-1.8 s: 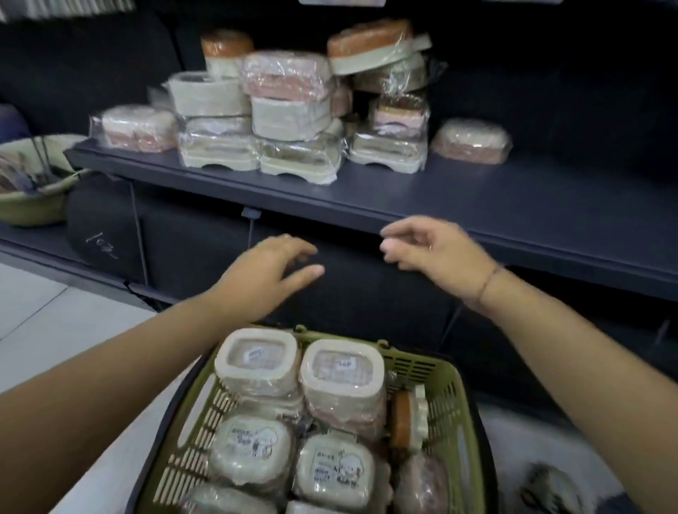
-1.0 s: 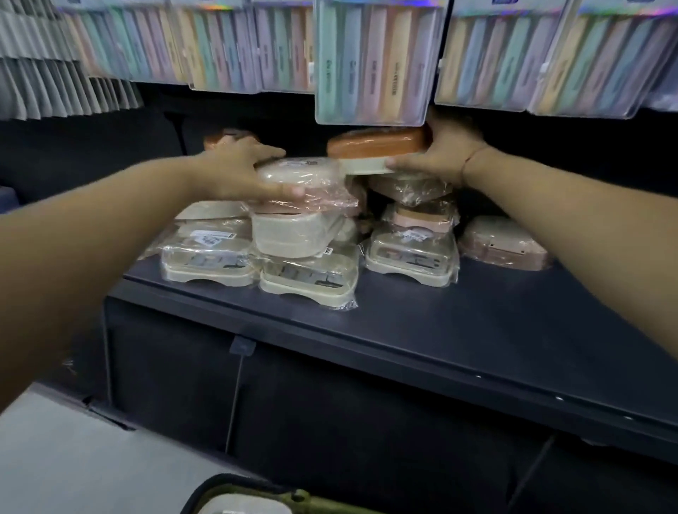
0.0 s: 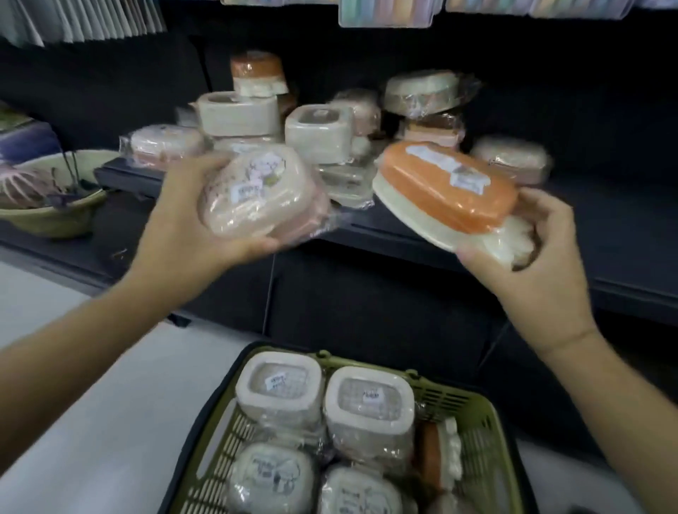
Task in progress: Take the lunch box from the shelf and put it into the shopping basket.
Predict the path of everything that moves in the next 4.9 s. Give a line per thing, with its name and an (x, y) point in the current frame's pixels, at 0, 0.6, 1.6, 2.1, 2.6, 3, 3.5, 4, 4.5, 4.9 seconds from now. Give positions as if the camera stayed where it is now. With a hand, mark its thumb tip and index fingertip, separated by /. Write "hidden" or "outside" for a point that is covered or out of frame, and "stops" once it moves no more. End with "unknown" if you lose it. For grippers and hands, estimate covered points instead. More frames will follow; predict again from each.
pink cartoon lunch box: (265, 195) (268, 472) (264, 459) (264, 459) (264, 459) (264, 459) hidden hidden hidden hidden
orange carrot-shaped lunch box: (450, 199) outside outside stops
white lunch box with window lid: (319, 132) (319, 132) (319, 132) (333, 136) (330, 126) (273, 419) (259, 457) (267, 447) (245, 437) (245, 437)
cream lunch box with clear lid: (419, 166) (419, 166) (419, 166) (419, 166) (436, 186) (489, 339) (373, 492) (345, 478) (364, 482) (364, 482)
white oval cartoon lunch box: (424, 92) (424, 92) (424, 92) (424, 92) (424, 92) (424, 92) (424, 92) (424, 92) (424, 92) (416, 142)
left hand: (277, 252)/(237, 162) outside/(278, 429) (290, 410)/(294, 377) (356, 109)/(316, 93) (351, 157)/(322, 102) (254, 504)/(276, 384) (226, 496)/(263, 420) (262, 486)/(278, 422) (332, 186)/(311, 151) (360, 192)/(344, 149)
right hand: (454, 248)/(512, 192) outside/(399, 472) (359, 421)/(363, 405) (409, 175)/(432, 139) (441, 199)/(459, 173) (503, 381)/(521, 312) outside/(383, 460) (338, 505)/(351, 452) (413, 171)/(446, 165) (403, 142)/(442, 168)

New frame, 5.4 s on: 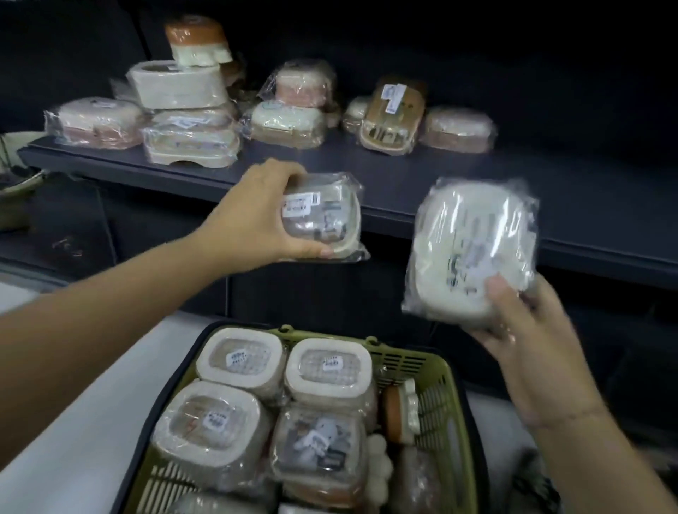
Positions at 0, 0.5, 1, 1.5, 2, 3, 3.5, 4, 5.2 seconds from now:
cream lunch box with clear lid: (318, 216) (325, 393) (383, 427) outside outside hidden hidden hidden hidden
white oval cartoon lunch box: (472, 250) (402, 400) (405, 402) stops
amber-lidded pink lunch box: (392, 117) (392, 117) (392, 117) (392, 117) (392, 117) (392, 117) (402, 108) (314, 243) (257, 358)
pink cartoon lunch box: (458, 129) (458, 129) (458, 129) (458, 129) (458, 129) (458, 129) (448, 132) (454, 201) (325, 363)
left hand: (333, 257)/(309, 181) (347, 453)/(323, 352) (398, 483)/(377, 371) (350, 502)/(356, 418) (349, 505)/(354, 418) (394, 138)/(368, 102) (413, 133)/(379, 80) (319, 286)/(298, 195) (246, 370)/(260, 332)
right hand: (498, 277)/(490, 255) (407, 408)/(436, 394) (409, 389)/(404, 385) outside/(398, 487) outside/(393, 489) (445, 148)/(473, 121) (448, 142)/(465, 116) (450, 232)/(476, 182) (322, 361)/(331, 315)

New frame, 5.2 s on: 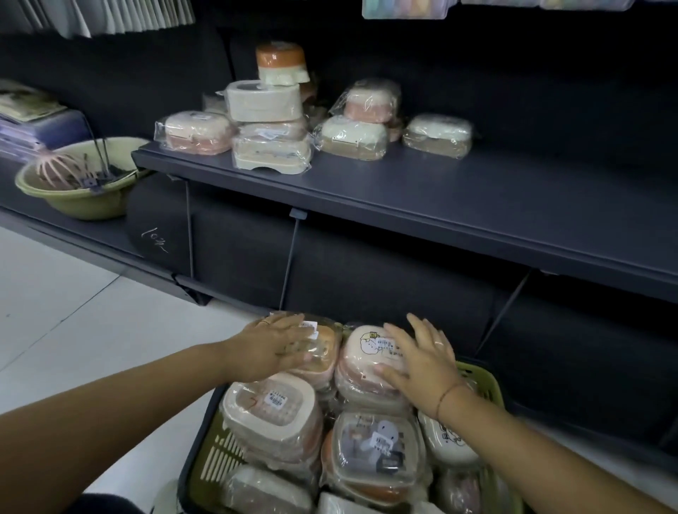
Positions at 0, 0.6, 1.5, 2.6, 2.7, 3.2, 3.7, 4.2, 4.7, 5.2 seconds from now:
amber-lidded pink lunch box: (312, 350) (295, 340) stops
white and olive lunch box: (353, 138) (372, 139) (400, 189) (270, 494) (274, 491) (273, 486) (270, 506) stops
white and olive lunch box: (438, 136) (432, 131) (503, 195) outside outside outside hidden hidden hidden outside
cream lunch box with clear lid: (272, 152) (272, 152) (272, 152) (272, 152) (272, 152) (272, 152) (272, 152) (287, 162) (298, 175) (383, 447)
pink cartoon lunch box: (371, 102) (371, 102) (371, 102) (371, 102) (371, 102) (371, 102) (371, 102) (366, 102) (404, 132) (494, 390)
left hand: (314, 356)/(317, 327) (390, 135)/(350, 104) (430, 208)/(400, 159) outside/(291, 464) outside/(292, 461) outside/(290, 464) (306, 189)/(285, 159) (292, 148)/(282, 125) (314, 182)/(289, 144) (406, 513)/(390, 395)
right hand: (374, 359)/(384, 318) (424, 143)/(452, 102) (499, 212)/(522, 175) outside/(385, 493) outside/(380, 491) outside/(380, 479) (365, 201)/(377, 180) (339, 101)/(386, 78) (386, 146)/(430, 111) (468, 431)/(530, 366)

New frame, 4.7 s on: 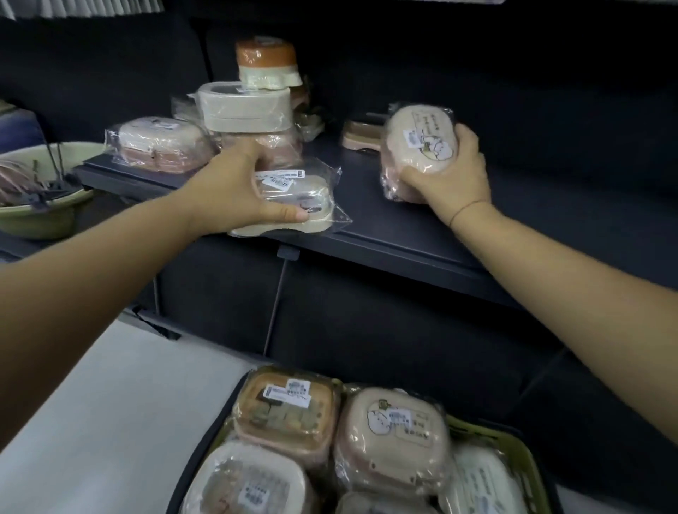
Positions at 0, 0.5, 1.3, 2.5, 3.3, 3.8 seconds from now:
cream lunch box with clear lid: (288, 201) outside outside hidden hidden outside
pink cartoon lunch box: (418, 148) (546, 492) (473, 475) hidden hidden outside
pink cartoon lunch box: (162, 144) (162, 144) (162, 144) (171, 141) (150, 155) (265, 481)
orange carrot-shaped lunch box: (267, 63) (267, 63) (267, 63) (252, 55) (280, 102) outside
left hand: (309, 214)/(275, 162) outside outside (182, 148)/(163, 113) (166, 176)/(136, 126) outside/(267, 389)
right hand: (399, 167)/(451, 123) outside/(605, 474) (462, 508)/(491, 450) (221, 59)/(276, 21) (260, 114)/(316, 61) outside

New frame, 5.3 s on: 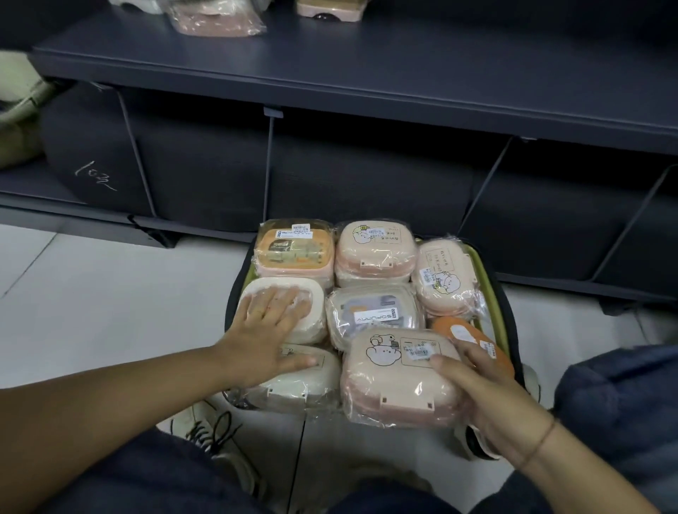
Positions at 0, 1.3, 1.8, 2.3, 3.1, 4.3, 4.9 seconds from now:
pink cartoon lunch box: (403, 376) (392, 367) stops
white lunch box with window lid: outside outside outside outside outside outside (293, 247)
amber-lidded pink lunch box: (332, 8) (332, 8) (332, 8) (326, 3) (371, 54) (371, 53) (444, 226)
left hand: (319, 361)/(310, 291) (333, 312)/(324, 258) outside outside outside outside (295, 283)/(264, 218)
right hand: (424, 362)/(426, 346) (366, 344)/(384, 282) (315, 14)/outside outside (365, 58)/(381, 24) (365, 60)/(381, 26) (441, 240)/(462, 198)

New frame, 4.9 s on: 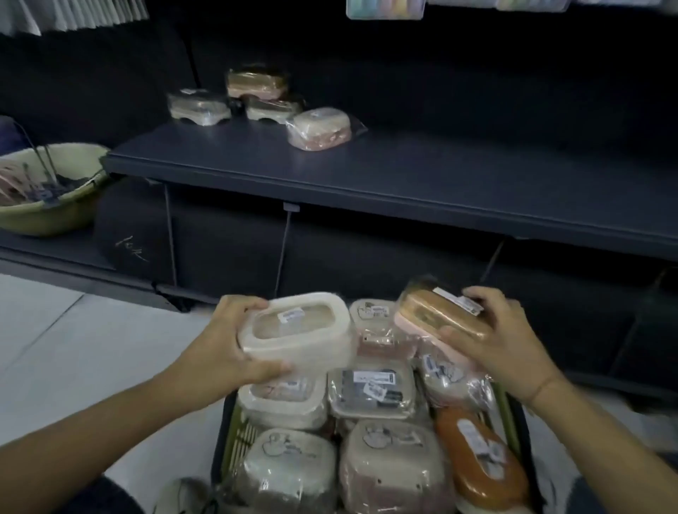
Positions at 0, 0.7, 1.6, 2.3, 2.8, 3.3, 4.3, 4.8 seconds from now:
white lunch box with window lid: (297, 333) (283, 382) (295, 358) stops
amber-lidded pink lunch box: (443, 317) (481, 447) hidden hidden hidden hidden (481, 454) (481, 454)
amber-lidded pink lunch box: (257, 83) (257, 83) (257, 83) (272, 78) (260, 104) (256, 117) (297, 447) (294, 450)
pink cartoon lunch box: (320, 128) (320, 128) (320, 128) (313, 125) (340, 146) (355, 163) (447, 336) (447, 332)
left hand: (295, 372)/(272, 305) (269, 417)/(277, 347) (255, 137)/(245, 124) (284, 87)/(268, 63) (278, 130)/(273, 72) (266, 137)/(252, 98) (320, 462)/(336, 380) (303, 455)/(314, 394)
right hand: (439, 334)/(457, 293) (459, 442)/(473, 392) (319, 161)/(331, 125) (304, 132)/(312, 110) (319, 157)/(343, 137) (345, 168)/(353, 137) (448, 346)/(467, 316) (439, 352)/(466, 314)

